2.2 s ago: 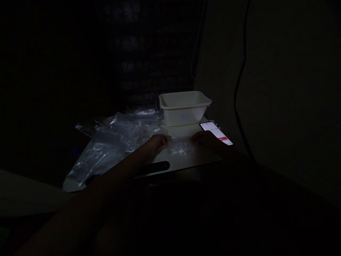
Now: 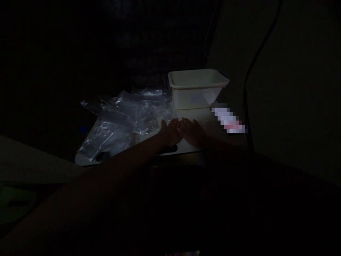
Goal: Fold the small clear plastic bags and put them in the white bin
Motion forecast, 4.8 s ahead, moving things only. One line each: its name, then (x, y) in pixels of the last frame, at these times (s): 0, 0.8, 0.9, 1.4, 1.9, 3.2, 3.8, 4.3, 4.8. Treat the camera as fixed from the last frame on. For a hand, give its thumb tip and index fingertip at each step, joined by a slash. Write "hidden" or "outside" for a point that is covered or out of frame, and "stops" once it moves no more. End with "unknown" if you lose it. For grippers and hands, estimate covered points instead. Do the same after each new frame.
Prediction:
small clear plastic bag: (183, 133) (186, 131) (186, 131) (189, 130) (190, 130) (186, 129) (183, 132) (182, 119) (184, 123)
right hand: (178, 131)/(179, 124) (188, 132)/(186, 127) (190, 132)/(188, 126) (198, 129)/(198, 123) (201, 127)/(203, 121) (195, 123)/(195, 123) (188, 119)/(187, 121) (193, 112)/(185, 117) (187, 120)/(188, 125)

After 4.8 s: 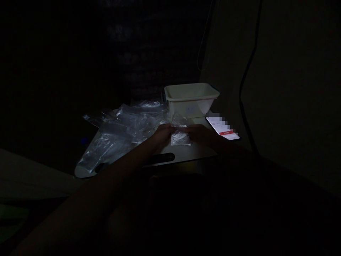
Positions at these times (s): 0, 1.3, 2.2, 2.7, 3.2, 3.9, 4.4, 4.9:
small clear plastic bag: (181, 133) (184, 132) (179, 141) (180, 141) (179, 141) (183, 139) (183, 138) (182, 132)
left hand: (177, 130)/(177, 129) (174, 132)/(177, 129) (182, 144)/(181, 133) unknown
right hand: (184, 130)/(185, 134) (194, 124)/(189, 121) (177, 138)/(177, 132) (176, 139)/(177, 132) (176, 138)/(177, 132) (186, 141)/(187, 133) (188, 132)/(188, 132) (190, 129)/(191, 131)

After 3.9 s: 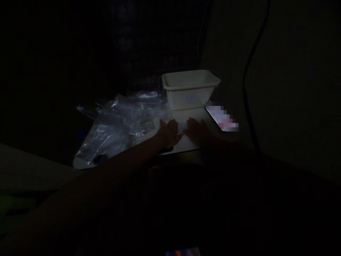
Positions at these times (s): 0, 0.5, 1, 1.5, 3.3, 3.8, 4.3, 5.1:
small clear plastic bag: (181, 130) (181, 129) (181, 122) (181, 118) (189, 117) (202, 83) (178, 98) (180, 103)
left hand: (183, 135)/(178, 124) (182, 137)/(178, 125) (176, 121)/(176, 124) (177, 119)/(172, 124) (169, 85)/(166, 87) (170, 100)/(167, 97) (171, 113)/(166, 107) (171, 113)/(166, 107)
right hand: (185, 132)/(186, 125) (186, 123)/(186, 123) (188, 119)/(189, 122) (186, 118)/(189, 121) (197, 118)/(198, 121) (208, 93)/(207, 101) (185, 100)/(187, 103) (185, 105)/(188, 104)

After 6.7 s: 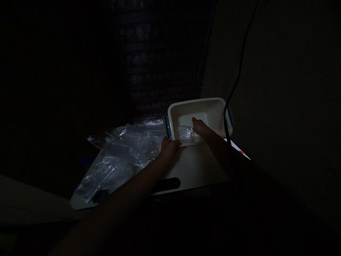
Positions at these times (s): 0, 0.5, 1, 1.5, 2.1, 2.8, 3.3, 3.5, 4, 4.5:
small clear plastic bag: hidden hidden hidden hidden (168, 144) (188, 146) (186, 143) (185, 144) (187, 146) (182, 146)
left hand: (179, 144)/(173, 138) (180, 144)/(173, 138) (178, 140)/(172, 135) (175, 121)/(172, 118) (167, 154)/(170, 144) (181, 140)/(183, 141) (179, 137)/(178, 140) (180, 138)/(179, 142) (179, 137)/(179, 143) (172, 140)/(172, 145)

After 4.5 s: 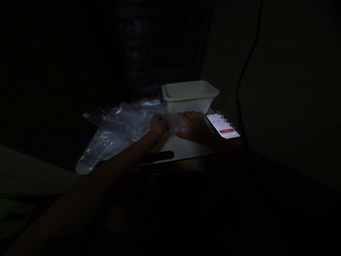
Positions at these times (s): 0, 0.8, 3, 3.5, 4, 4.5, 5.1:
small clear plastic bag: (176, 123) (183, 115) (185, 138) (182, 138) stops
left hand: (168, 118)/(167, 122) (169, 116)/(171, 123) (170, 132)/(170, 134) (174, 135)/(175, 129) (178, 141)/(174, 130) (185, 145)/(182, 134) (170, 135)/(162, 131)
right hand: (176, 134)/(178, 115) (194, 113)/(195, 119) (202, 120)/(198, 121) (191, 127)/(186, 124) (207, 123)/(207, 128) (190, 131)/(184, 130) (190, 135)/(186, 134)

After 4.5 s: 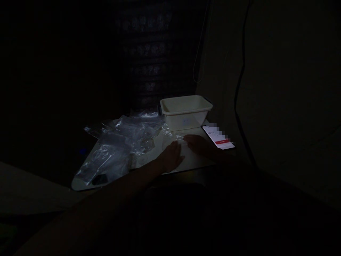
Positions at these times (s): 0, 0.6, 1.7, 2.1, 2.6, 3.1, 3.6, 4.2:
left hand: (184, 157)/(181, 146) (169, 147)/(161, 142) (190, 158)/(187, 147) (186, 155)/(184, 144) unknown
right hand: (188, 142)/(182, 141) (188, 147)/(184, 145) (192, 130)/(186, 131) (200, 138)/(200, 136) unknown

